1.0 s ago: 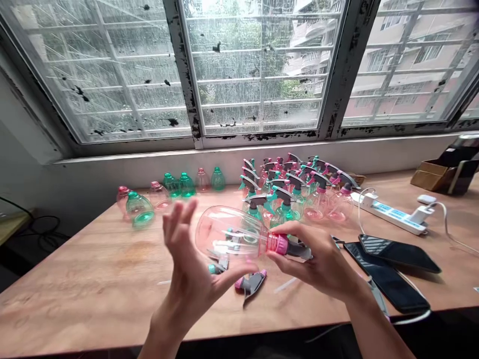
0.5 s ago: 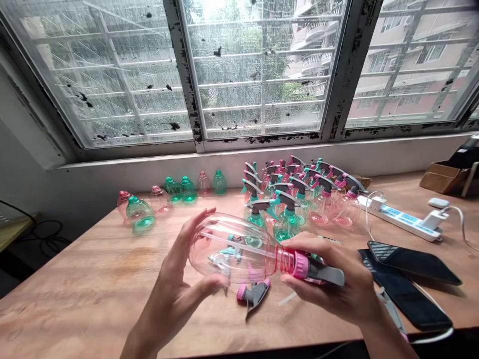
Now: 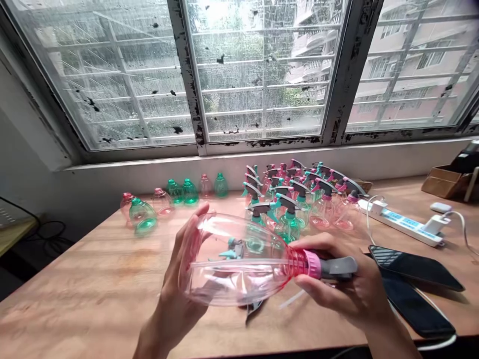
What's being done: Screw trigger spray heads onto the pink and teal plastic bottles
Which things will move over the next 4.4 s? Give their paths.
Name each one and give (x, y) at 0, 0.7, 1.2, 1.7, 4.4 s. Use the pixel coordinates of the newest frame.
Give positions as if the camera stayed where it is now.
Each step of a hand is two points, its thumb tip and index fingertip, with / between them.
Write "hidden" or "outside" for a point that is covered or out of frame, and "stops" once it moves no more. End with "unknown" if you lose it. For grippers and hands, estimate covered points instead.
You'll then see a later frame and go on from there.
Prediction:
clear pink plastic bottle: (236, 259) (239, 264) (235, 253) (217, 261) hidden
pink and grey trigger spray head: (326, 266) (331, 261) (317, 258) (295, 270) (259, 304)
left hand: (224, 267)/(198, 221) (230, 293)/(191, 226) (236, 284)/(185, 220) (226, 306)/(182, 223) unknown
right hand: (288, 277)/(292, 256) (291, 271)/(296, 246) (284, 267)/(288, 247) (269, 282)/(272, 257) (228, 305)/(236, 287)

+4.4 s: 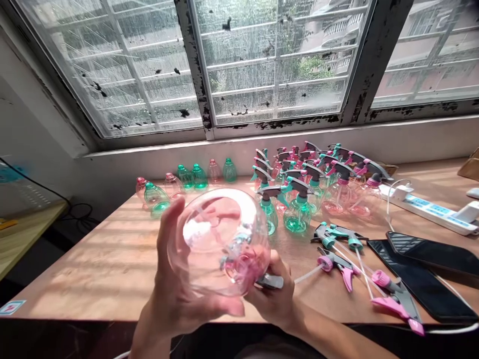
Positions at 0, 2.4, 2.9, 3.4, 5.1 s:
pink and grey trigger spray head: (267, 280) (247, 306) (262, 314) (283, 291) (352, 242)
right hand: (237, 280)/(244, 264) (229, 307)/(226, 298) (253, 305)/(240, 310) (269, 293)/(260, 288) (316, 245)/(317, 233)

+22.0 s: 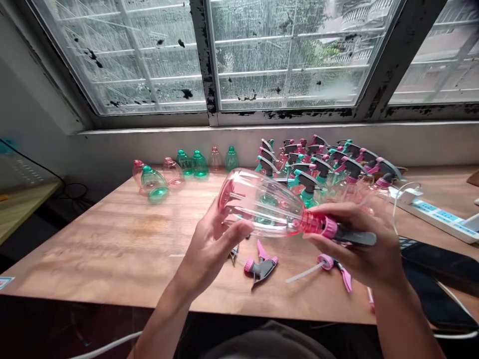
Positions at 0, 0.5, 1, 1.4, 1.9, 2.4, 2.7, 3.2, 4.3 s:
clear pink plastic bottle: (262, 203) (245, 209) (241, 207) (240, 206) (248, 212) (244, 217) (247, 219) (247, 217) (243, 221)
pink and grey trigger spray head: (344, 232) (325, 229) (319, 226) (330, 229) (337, 229) (344, 234) (347, 235) (344, 230) (339, 233)
left hand: (249, 223)/(245, 185) (248, 251)/(203, 165) (247, 239)/(206, 163) (241, 233)/(205, 169) (251, 261)/(223, 177) (251, 255)/(200, 168) (247, 245)/(225, 177) (240, 256)/(218, 181) (251, 260)/(208, 169)
right hand: (308, 232)/(312, 214) (287, 236)/(295, 217) (281, 235)/(290, 218) (288, 239)/(302, 217) (291, 240)/(306, 214) (297, 241)/(313, 214) (299, 246)/(313, 219) (296, 245)/(310, 220) (294, 245)/(307, 220)

